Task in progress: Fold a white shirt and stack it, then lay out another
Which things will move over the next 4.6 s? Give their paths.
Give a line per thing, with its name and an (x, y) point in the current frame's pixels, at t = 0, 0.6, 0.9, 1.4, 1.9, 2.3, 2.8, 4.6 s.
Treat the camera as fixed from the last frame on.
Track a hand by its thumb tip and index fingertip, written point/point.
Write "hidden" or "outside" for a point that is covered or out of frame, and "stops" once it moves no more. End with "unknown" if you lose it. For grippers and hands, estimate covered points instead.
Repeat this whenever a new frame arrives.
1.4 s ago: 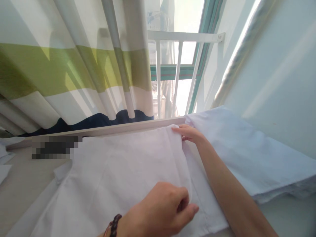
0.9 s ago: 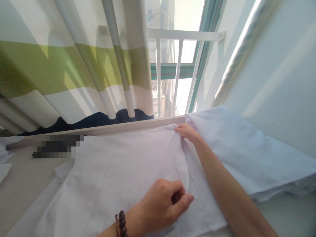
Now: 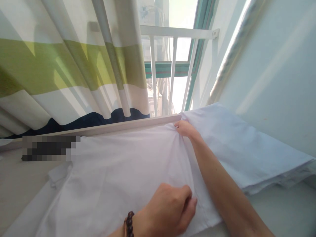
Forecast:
white shirt: (126, 183) (130, 185) (124, 181) (133, 187) (132, 177) (134, 184) (132, 185) (129, 190)
left hand: (193, 201)/(187, 209) (200, 210)/(196, 214) (198, 203)/(194, 175) (146, 151)/(148, 145) (111, 148)/(108, 140) (112, 148)/(99, 144) (108, 147)/(108, 140) (75, 160)/(63, 167)
right hand: (180, 131)/(175, 132) (178, 134)/(174, 134) (175, 127)/(174, 126) (169, 128)/(171, 125) (150, 138)/(153, 130) (156, 133)/(159, 126) (142, 137)/(145, 132) outside

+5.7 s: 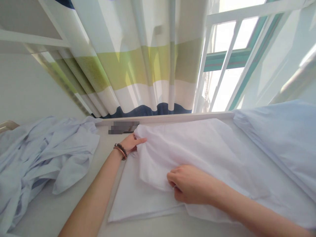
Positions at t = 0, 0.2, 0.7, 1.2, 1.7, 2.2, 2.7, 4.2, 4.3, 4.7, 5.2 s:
white shirt: (188, 165) (190, 163) (190, 168) (189, 167) (189, 168) (188, 168) (188, 168) (187, 167) (186, 165) (185, 172) (186, 168)
left hand: (149, 139)/(148, 137) (149, 140)/(147, 139) (144, 133)/(140, 135) (133, 145)/(132, 142) (136, 141)/(133, 142) (137, 148)/(140, 143) (139, 136)/(139, 140) (153, 139)/(149, 131) (153, 139)/(149, 132) (170, 137)/(166, 130) (157, 140)/(153, 131)
right hand: (179, 191)/(177, 193) (181, 190)/(177, 193) (143, 211)/(151, 194) (151, 195)/(151, 196) (148, 192)/(148, 195) (147, 201)/(144, 204) (145, 204)/(142, 207) (162, 210)/(151, 200) (173, 190)/(164, 184) (202, 141)/(202, 132) (210, 125)/(213, 119)

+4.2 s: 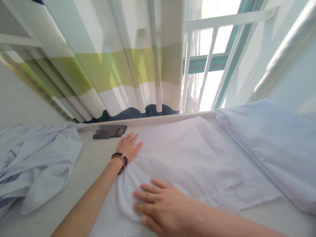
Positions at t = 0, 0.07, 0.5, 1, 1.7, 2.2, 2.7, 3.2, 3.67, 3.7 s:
white shirt: (173, 168) (172, 167) (172, 173) (173, 169) (173, 171) (170, 172) (181, 174) (176, 170) (181, 176) (182, 177)
left hand: (140, 142)/(137, 135) (140, 143)/(136, 135) (158, 139)/(154, 132) (145, 143)/(141, 134) (149, 147)/(148, 138) (147, 156)/(142, 145) (156, 147)/(153, 138) (195, 134)/(192, 127) (184, 135)/(179, 128) (182, 135)/(178, 128)
right hand: (144, 217)/(134, 208) (155, 194)/(148, 189) (188, 141)/(188, 132) (195, 125)/(198, 119) (201, 131)/(208, 121) (213, 135)/(213, 137) (226, 154)/(230, 153) (225, 156)/(225, 148) (229, 141)/(224, 141) (229, 140)/(223, 140)

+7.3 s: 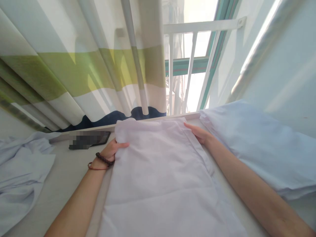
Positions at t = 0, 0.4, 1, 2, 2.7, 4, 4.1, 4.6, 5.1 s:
white shirt: (160, 181) (160, 182) (159, 181) (166, 184) (167, 187) (165, 171) (163, 167) (165, 181) (168, 189)
left hand: (131, 144)/(130, 137) (133, 142)/(127, 126) outside (173, 164)/(172, 152) (169, 190)/(174, 173) (127, 117)/(125, 114) (125, 111)/(124, 109) (108, 161)/(114, 153) (101, 190)/(114, 184)
right hand: (182, 124)/(177, 130) (187, 131)/(186, 126) (188, 134)/(188, 133) (180, 129)/(182, 122) (180, 128)/(186, 118) (179, 115)/(179, 113) (181, 111)/(179, 110) (205, 154)/(200, 158) (215, 179)/(202, 178)

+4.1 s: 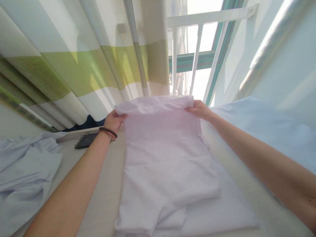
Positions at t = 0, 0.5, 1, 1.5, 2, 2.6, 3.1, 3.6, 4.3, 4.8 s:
white shirt: (168, 168) (171, 184) (175, 193) (173, 199) (170, 157) (170, 156) (171, 157) (172, 159) (171, 160) (169, 161)
left hand: (129, 111)/(128, 109) (112, 163)/(118, 155) (107, 193)/(119, 187) outside/(148, 204) (140, 169)/(147, 152) (139, 154)/(138, 151) (134, 164)/(144, 160) (142, 174)/(139, 173) (148, 176)/(141, 179) (153, 156)/(153, 159)
right hand: (186, 110)/(184, 109) (212, 156)/(207, 160) (225, 184)/(211, 182) (227, 220)/(201, 184) (185, 152)/(178, 149) (190, 151)/(180, 144) (185, 145)/(184, 146) unknown

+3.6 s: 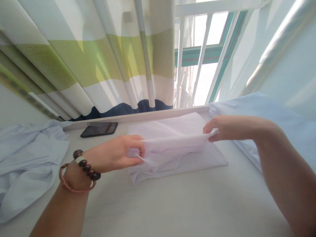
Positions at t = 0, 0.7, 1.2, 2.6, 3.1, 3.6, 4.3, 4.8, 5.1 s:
white shirt: (174, 147) (173, 148) (171, 150) (166, 155) (166, 157) (166, 157) (169, 164) (165, 166) (165, 159)
left hand: (144, 159)/(141, 159) (150, 161)/(143, 164) (155, 144)/(155, 148) (146, 127)/(143, 125) (145, 131)/(142, 126) (153, 132)/(151, 126) (139, 142)/(136, 142) (138, 137)/(137, 135) (139, 132)/(139, 128)

